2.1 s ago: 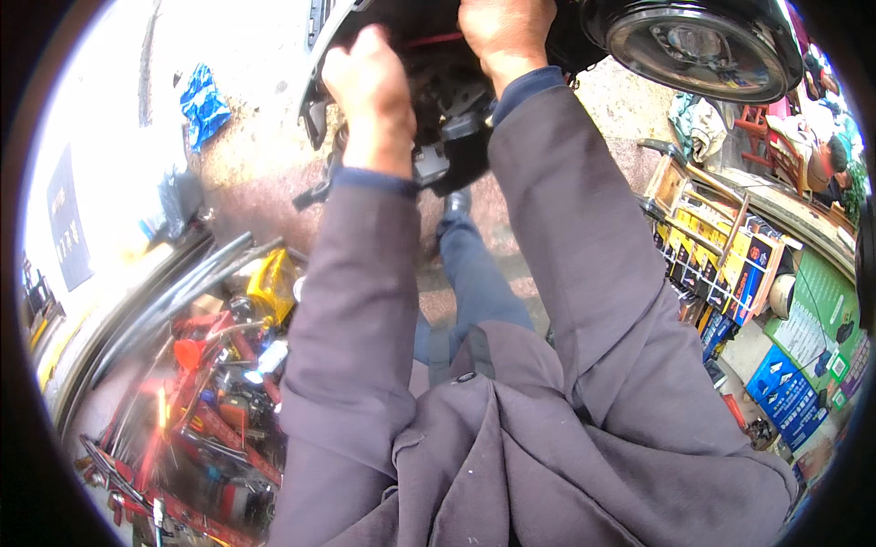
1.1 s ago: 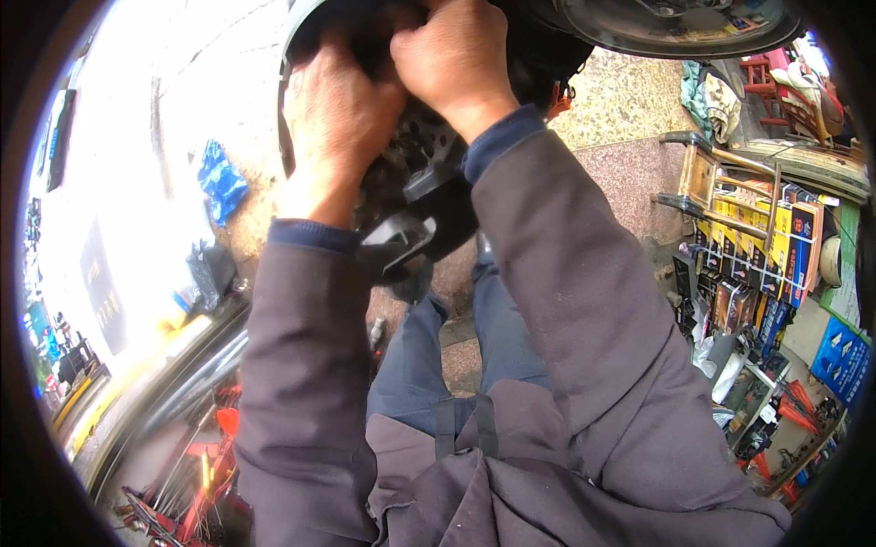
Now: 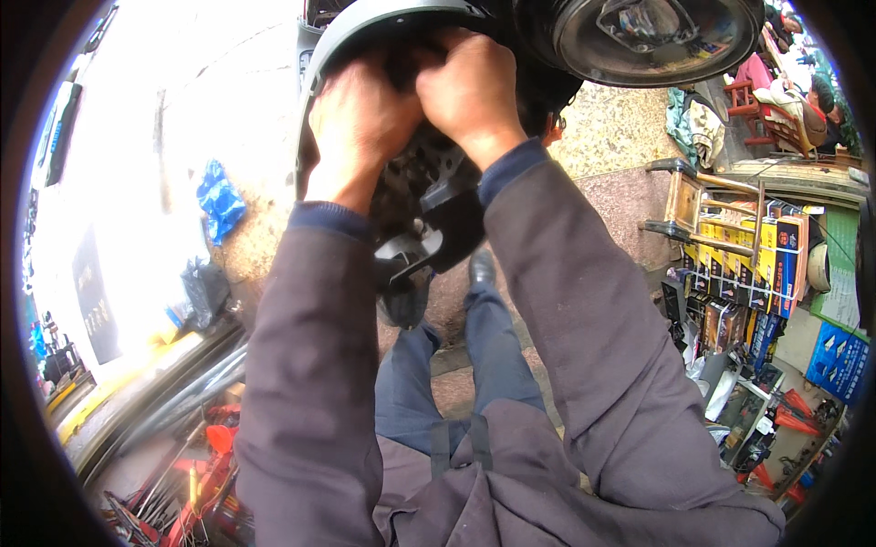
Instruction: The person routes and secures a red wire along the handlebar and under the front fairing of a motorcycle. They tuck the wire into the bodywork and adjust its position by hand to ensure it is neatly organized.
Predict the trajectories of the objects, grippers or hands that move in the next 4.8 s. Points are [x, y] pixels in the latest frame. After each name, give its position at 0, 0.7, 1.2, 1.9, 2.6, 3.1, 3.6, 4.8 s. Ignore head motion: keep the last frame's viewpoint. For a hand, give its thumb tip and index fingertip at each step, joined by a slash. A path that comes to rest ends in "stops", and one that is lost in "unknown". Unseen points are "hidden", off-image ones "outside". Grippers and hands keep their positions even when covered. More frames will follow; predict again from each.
red wire: hidden hidden hidden [485, 68] [489, 71] hidden hidden [464, 67]
left hand: [414, 76]/[391, 51] [405, 64]/[383, 58] [401, 62]/[379, 58] [379, 69]/[369, 67] [392, 75]/[385, 68] [412, 106]/[403, 51] [367, 7]/outside [357, 38]/outside
right hand: [417, 57]/[418, 44] [424, 56]/[427, 38] [436, 58]/[433, 38] [386, 68]/[391, 79] [390, 49]/[393, 42] [415, 29]/[426, 18] [404, 35]/[433, 32] [384, 25]/[391, 31]

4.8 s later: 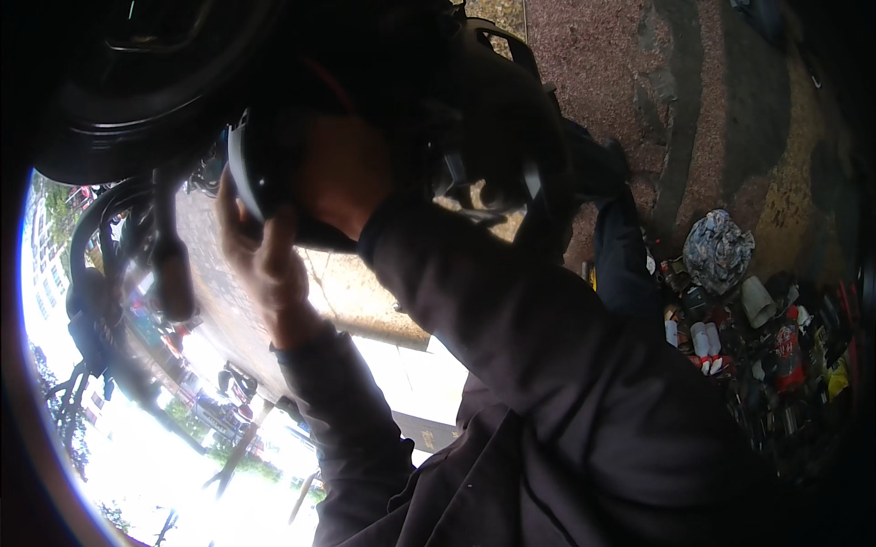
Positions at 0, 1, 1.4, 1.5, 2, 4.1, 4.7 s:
red wire: [331, 85] [338, 84] [350, 85] [354, 80] [344, 117] stops
left hand: [284, 206]/[239, 158] [283, 202]/[245, 147] [283, 179]/[253, 139] [281, 178]/[250, 138] [262, 191]/[254, 156] [395, 209]/[396, 197] [560, 131]/[531, 117]
right hand: [282, 164]/[291, 152] [295, 170]/[308, 157] [294, 159]/[304, 147] [294, 158]/[302, 143] [355, 228]/[347, 214] [624, 91]/[610, 89] [577, 10]/[568, 14]

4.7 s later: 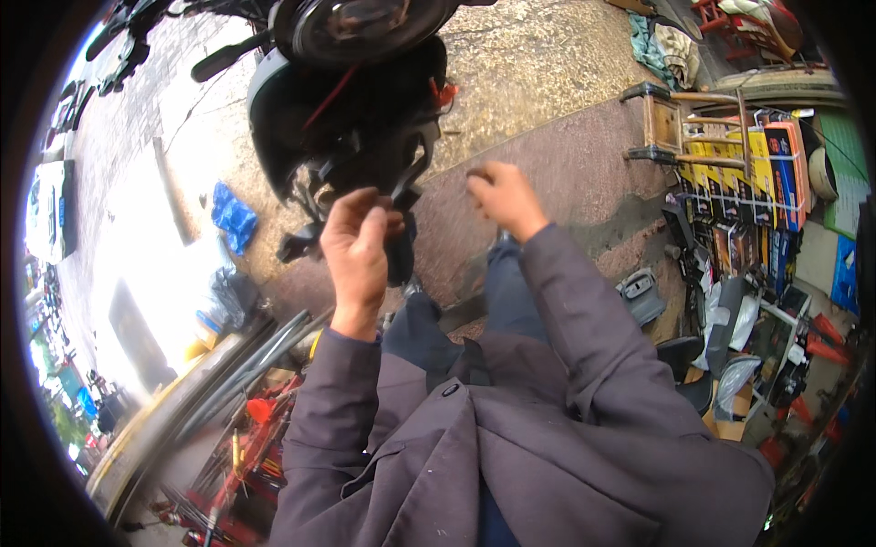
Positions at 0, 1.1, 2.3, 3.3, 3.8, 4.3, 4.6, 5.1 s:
black plastic fairing panel: [376, 198] [376, 198] [408, 153] [374, 158] [369, 153] [375, 172] [387, 173] [401, 195]
left hand: [373, 205]/[373, 189] [423, 114]/[401, 102] [422, 118]/[419, 103] [320, 212]/[299, 202] [336, 183]/[299, 164] [389, 178]/[378, 154] [408, 215]/[397, 179] [399, 188]/[388, 176]
right hand: [469, 180]/[468, 176] [432, 114]/[433, 103] [426, 133]/[419, 140] [433, 134]/[423, 137] [438, 138]/[425, 140] [440, 174]/[429, 177] [467, 131]/[464, 131] [434, 125]/[433, 113]

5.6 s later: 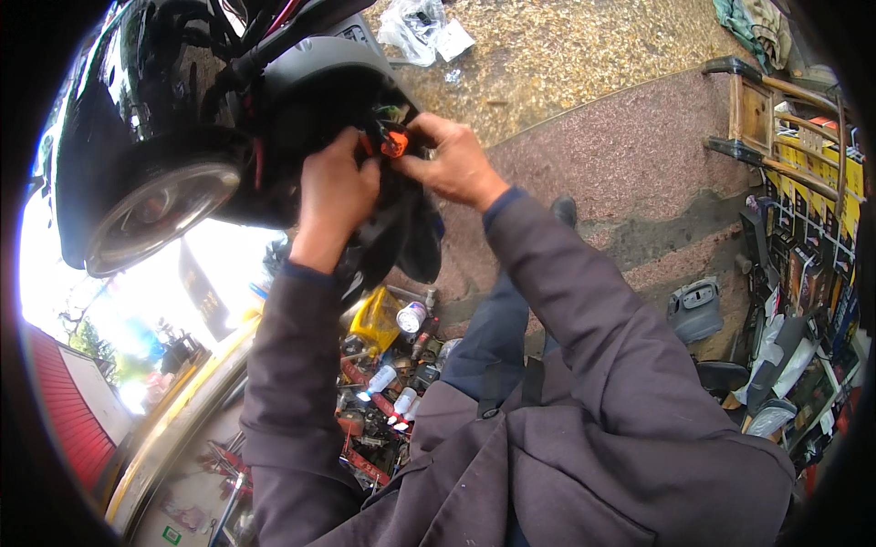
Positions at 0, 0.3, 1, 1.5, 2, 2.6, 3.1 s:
wire bundle with orange connectors: [393, 142] [395, 129] [394, 126] [385, 128] [383, 136] [384, 130] [390, 124]
left hand: [376, 158]/[360, 149] [358, 165]/[349, 167] [338, 161]/[346, 145] [361, 147]/[354, 139] [355, 143]/[355, 135] [344, 136]/[331, 113] [344, 138]/[336, 130]
right hand: [400, 159]/[406, 135] [392, 146]/[400, 120] [395, 144]/[413, 112] [382, 150]/[388, 113] [360, 155]/[378, 122] [363, 147]/[368, 128] [362, 142]/[364, 130]

